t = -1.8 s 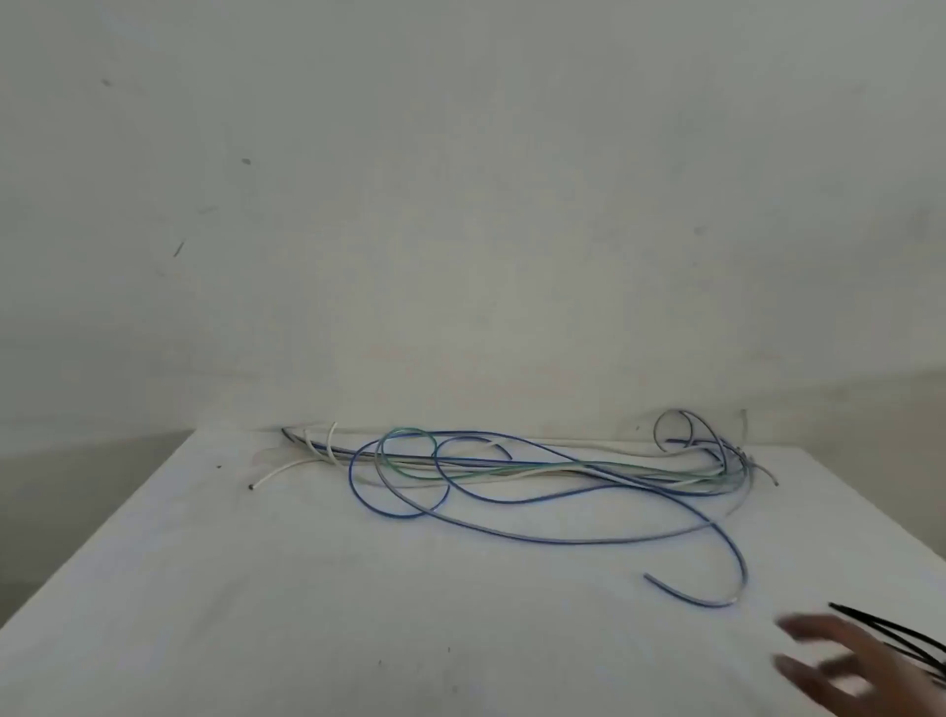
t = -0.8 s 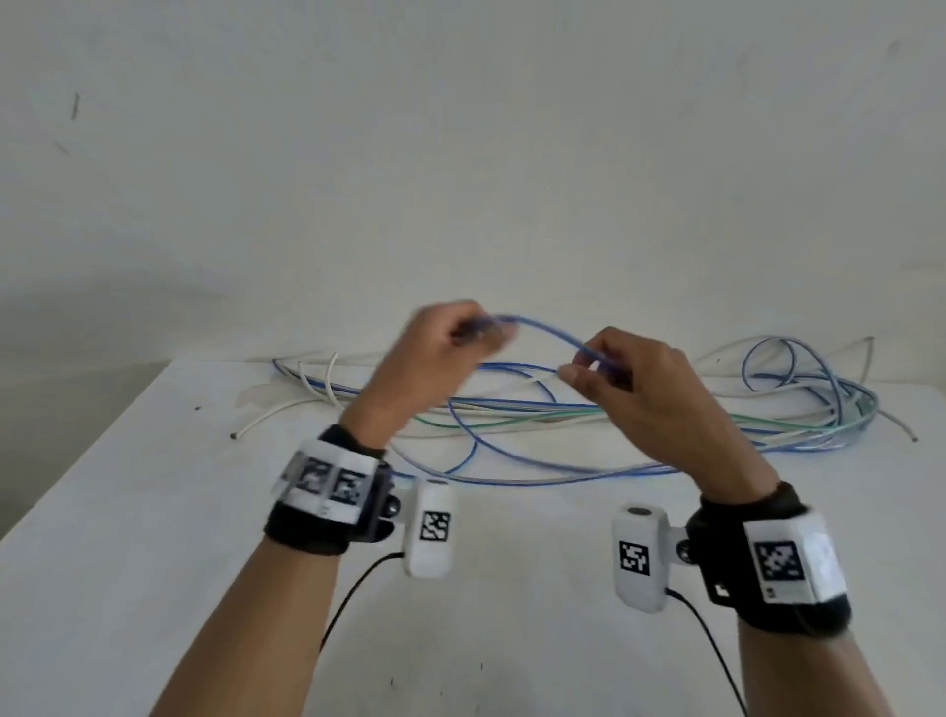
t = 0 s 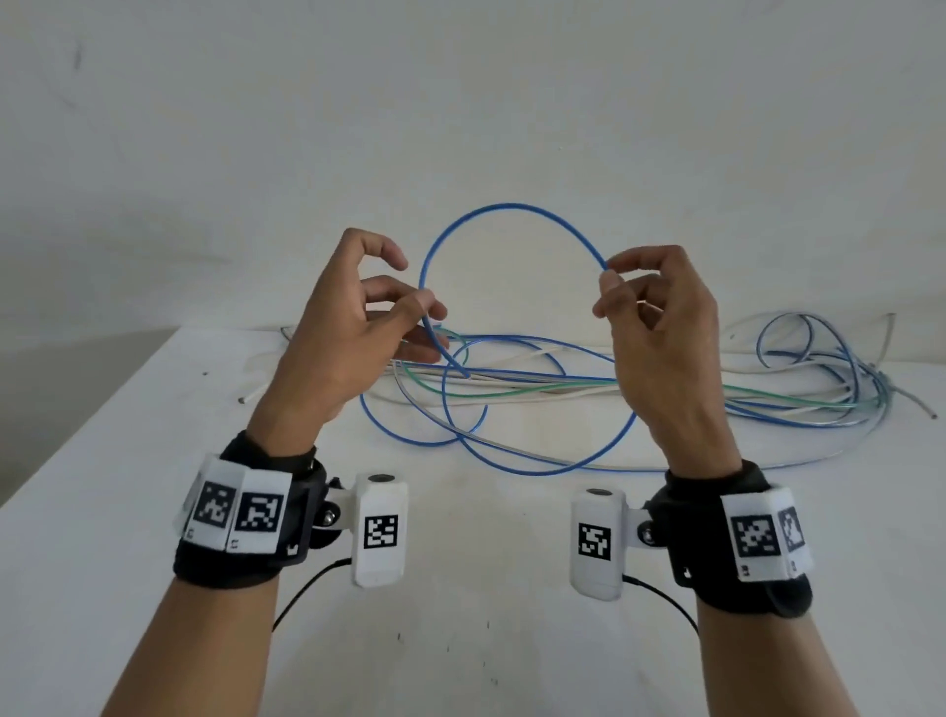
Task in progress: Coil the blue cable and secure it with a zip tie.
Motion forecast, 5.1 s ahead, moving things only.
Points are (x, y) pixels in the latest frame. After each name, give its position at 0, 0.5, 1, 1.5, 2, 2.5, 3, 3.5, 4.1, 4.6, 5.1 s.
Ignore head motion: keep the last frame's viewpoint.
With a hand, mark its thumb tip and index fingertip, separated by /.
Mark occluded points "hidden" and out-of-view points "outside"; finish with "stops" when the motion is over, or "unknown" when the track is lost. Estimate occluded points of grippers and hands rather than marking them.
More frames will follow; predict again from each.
blue cable: (532, 473) (525, 480) (513, 475) (476, 344) (490, 320) (498, 407) (454, 391) (499, 363) (499, 367) (532, 375) (517, 370)
left hand: (424, 290)/(403, 271) (482, 341)/(466, 334) (196, 174)/(225, 237) (453, 306)/(464, 331) (315, 217)/(329, 229) (279, 179)/(327, 254) (352, 214)/(383, 231) (447, 306)/(441, 313) (451, 304)/(436, 268) (500, 342)/(479, 341) (497, 315)/(471, 335)
right hand: (615, 270)/(612, 266) (571, 283)/(565, 260) (552, 411)/(571, 411) (525, 300)/(509, 326) (442, 423)/(444, 365) (599, 275)/(562, 334) (416, 441)/(410, 346) (566, 267)/(553, 272) (548, 284)/(547, 282) (527, 292)/(521, 296) (502, 308)/(510, 302)

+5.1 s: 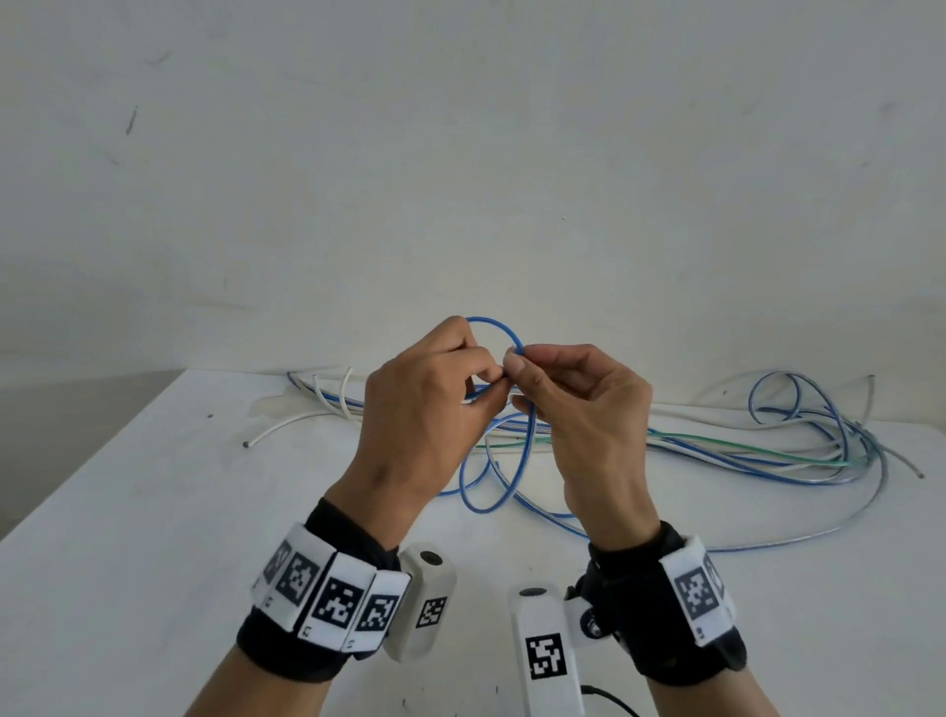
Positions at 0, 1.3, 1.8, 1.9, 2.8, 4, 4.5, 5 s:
blue cable: (529, 421) (487, 460) (485, 467) (485, 473) (492, 464) (484, 470) (483, 459) (476, 397)
left hand: (514, 369)/(489, 387) (477, 383)/(482, 383) (480, 409)/(483, 397) (483, 420)/(483, 407) (475, 414)/(480, 389) (473, 346)/(486, 376) (481, 354)/(467, 415) (402, 287)/(416, 338)
right hand: (520, 362)/(526, 357) (490, 400)/(522, 378) (495, 409)/(496, 399) (493, 412)/(492, 405) (502, 390)/(499, 379) (494, 398)/(480, 394) (482, 391)/(491, 391) (484, 369)/(492, 351)

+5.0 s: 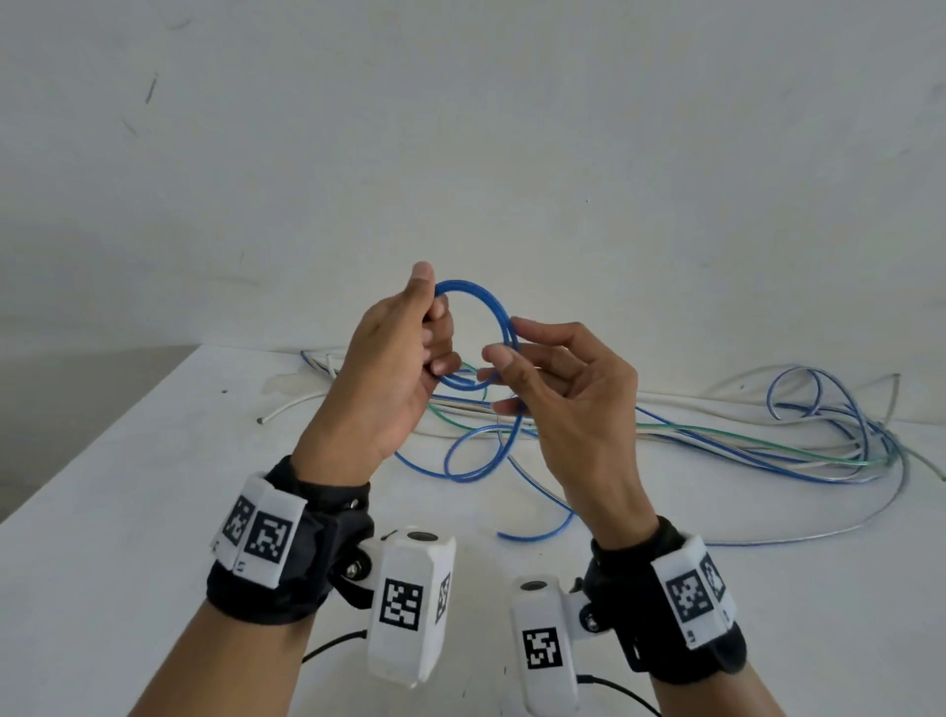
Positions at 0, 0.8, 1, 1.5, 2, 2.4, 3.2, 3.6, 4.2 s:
blue cable: (495, 378) (498, 384) (496, 380) (497, 383) (501, 384) (495, 453) (499, 444) (505, 394) (486, 467)
left hand: (423, 264)/(436, 316) (448, 277)/(442, 330) (439, 273)/(438, 323) (436, 267)/(438, 322) (444, 279)/(461, 324) (509, 395)/(511, 383) (487, 388)/(490, 370) (463, 348)/(471, 338) (482, 417)/(488, 399)
right hand: (505, 351)/(513, 332) (533, 340)/(534, 334) (520, 344)/(526, 334) (522, 342)/(529, 323) (513, 349)/(536, 344) (505, 410)/(523, 390) (519, 381)/(525, 370) (541, 352)/(539, 322) (498, 405)/(504, 398)

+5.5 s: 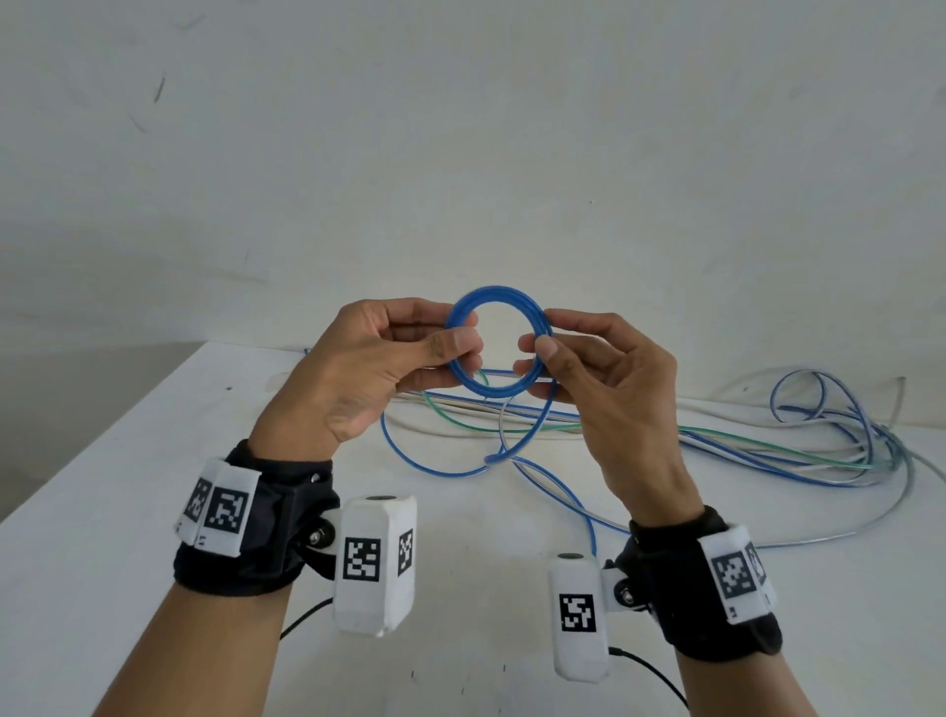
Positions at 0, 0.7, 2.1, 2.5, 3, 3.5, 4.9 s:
blue cable: (503, 384) (490, 425) (511, 341) (487, 398) (480, 416) (471, 368) (463, 418)
left hand: (468, 337)/(474, 322) (494, 360)/(493, 330) (473, 310)/(472, 290) (466, 294)/(491, 326) (482, 328)/(467, 379) (440, 285)/(436, 332) (473, 326)/(482, 384)
right hand: (547, 341)/(548, 320) (524, 374)/(513, 349) (547, 330)/(560, 307) (523, 368)/(522, 334) (510, 375)/(503, 341) (500, 357)/(537, 308) (491, 395)/(487, 368)

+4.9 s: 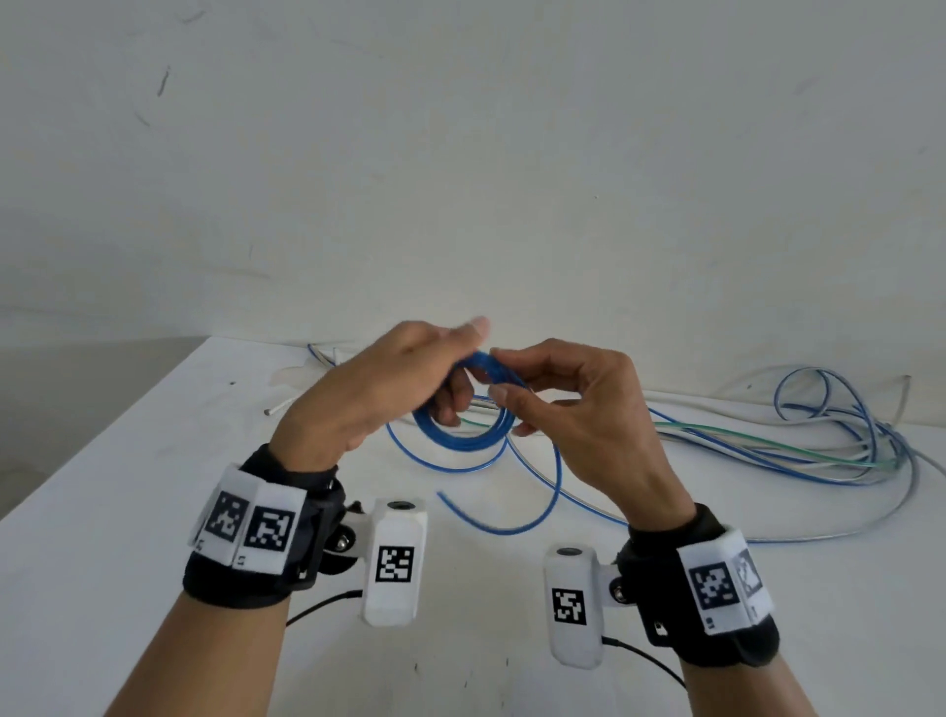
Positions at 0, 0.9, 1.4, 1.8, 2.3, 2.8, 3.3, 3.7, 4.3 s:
blue cable: (469, 414) (483, 394) (481, 430) (487, 371) (488, 365) (480, 404) (478, 362) (500, 398) (497, 329)
left hand: (478, 321)/(487, 380) (459, 319)/(483, 364) (485, 407)/(493, 390) (473, 340)/(482, 322) (469, 333)/(475, 315) (487, 312)/(482, 361) (444, 280)/(468, 312) (488, 371)/(504, 365) (468, 304)/(476, 300)
right hand: (496, 391)/(492, 363) (509, 363)/(512, 345) (503, 384)/(497, 373) (542, 335)/(527, 319) (532, 346)/(526, 317) (512, 359)/(496, 334) (518, 344)/(519, 316) (531, 361)/(522, 339) (543, 335)/(547, 306)

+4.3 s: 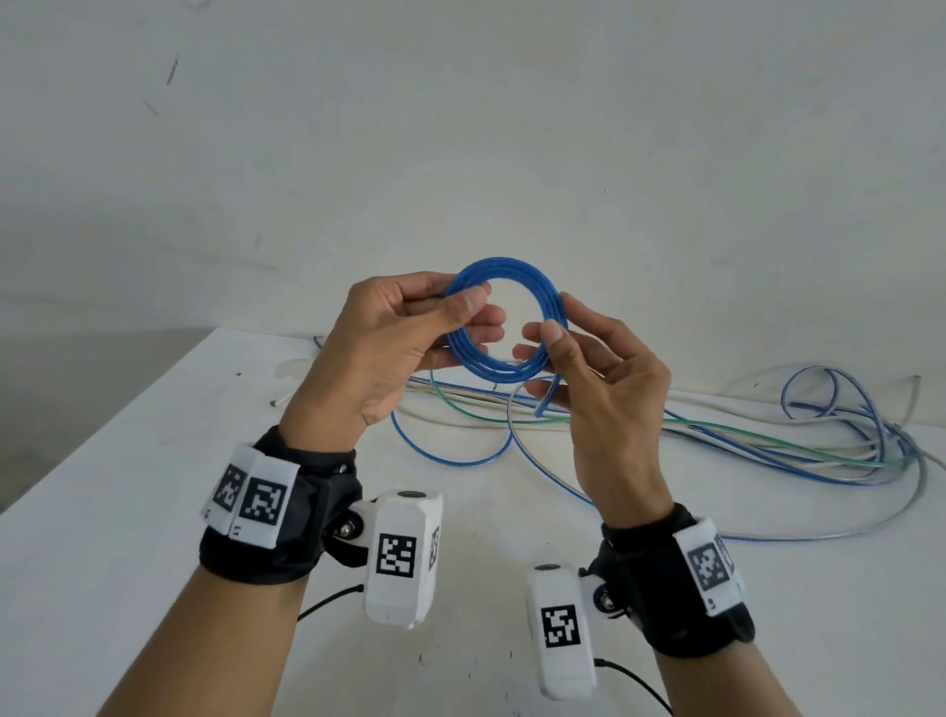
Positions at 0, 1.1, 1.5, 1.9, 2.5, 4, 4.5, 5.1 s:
blue cable: (506, 321) (484, 340) (490, 343) (495, 338) (488, 336) (487, 386) (493, 400) (516, 398)
left hand: (476, 296)/(484, 292) (457, 268)/(465, 316) (466, 268)/(474, 318) (463, 267)/(474, 314) (452, 265)/(463, 309) (495, 310)/(490, 368) (507, 364)/(505, 371) (531, 314)/(528, 381)
right hand: (552, 328)/(556, 299) (547, 328)/(536, 302) (539, 331)/(546, 333) (519, 344)/(544, 324) (517, 343)/(538, 318) (519, 376)/(523, 341) (528, 376)/(523, 346) (547, 380)/(560, 366)

